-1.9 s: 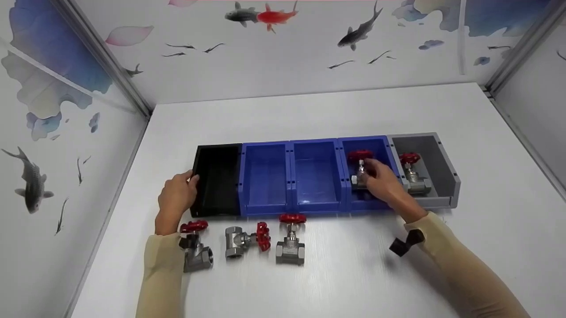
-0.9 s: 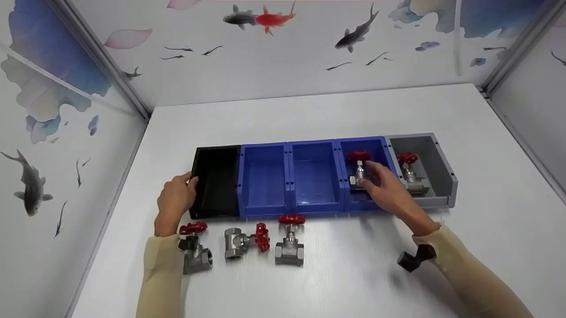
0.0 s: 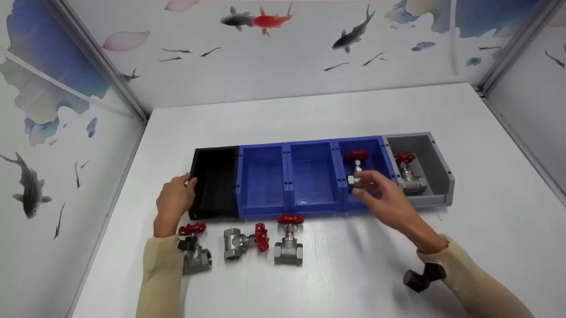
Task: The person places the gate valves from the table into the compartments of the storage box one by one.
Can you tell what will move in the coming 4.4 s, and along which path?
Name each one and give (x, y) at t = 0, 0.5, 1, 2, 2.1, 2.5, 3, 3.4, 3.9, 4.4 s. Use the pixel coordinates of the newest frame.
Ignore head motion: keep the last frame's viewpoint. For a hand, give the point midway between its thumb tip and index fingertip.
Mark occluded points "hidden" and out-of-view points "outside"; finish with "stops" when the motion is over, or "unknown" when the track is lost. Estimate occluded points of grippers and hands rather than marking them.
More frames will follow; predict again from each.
right hand: (356, 186) (344, 201) (333, 215) (314, 228) (312, 228) (308, 233) (301, 234) (299, 234) (296, 236) (295, 235)

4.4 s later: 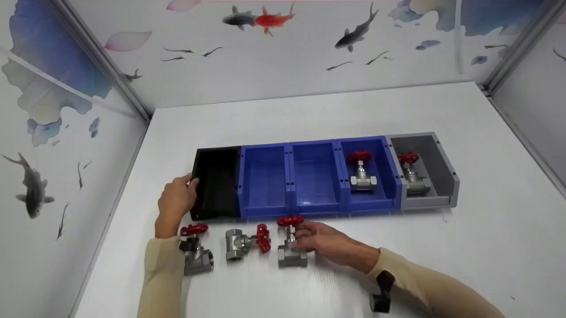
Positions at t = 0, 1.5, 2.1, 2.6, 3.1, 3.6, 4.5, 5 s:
steel gate valve with red handwheel: (291, 241) (300, 239) (302, 237) (304, 236) (308, 234) (311, 230) (316, 221) (318, 212)
right hand: (297, 236) (300, 236) (302, 235) (304, 233) (307, 233) (310, 229) (316, 216) (320, 208)

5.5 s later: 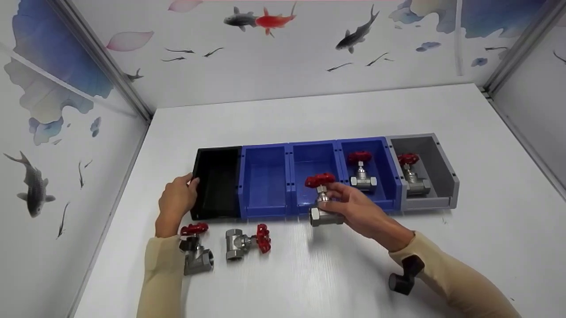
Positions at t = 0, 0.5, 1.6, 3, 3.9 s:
steel gate valve with red handwheel: (323, 201) (321, 193) (320, 185) (313, 180) (312, 178)
right hand: (323, 197) (323, 191) (320, 182) (314, 176) (314, 174)

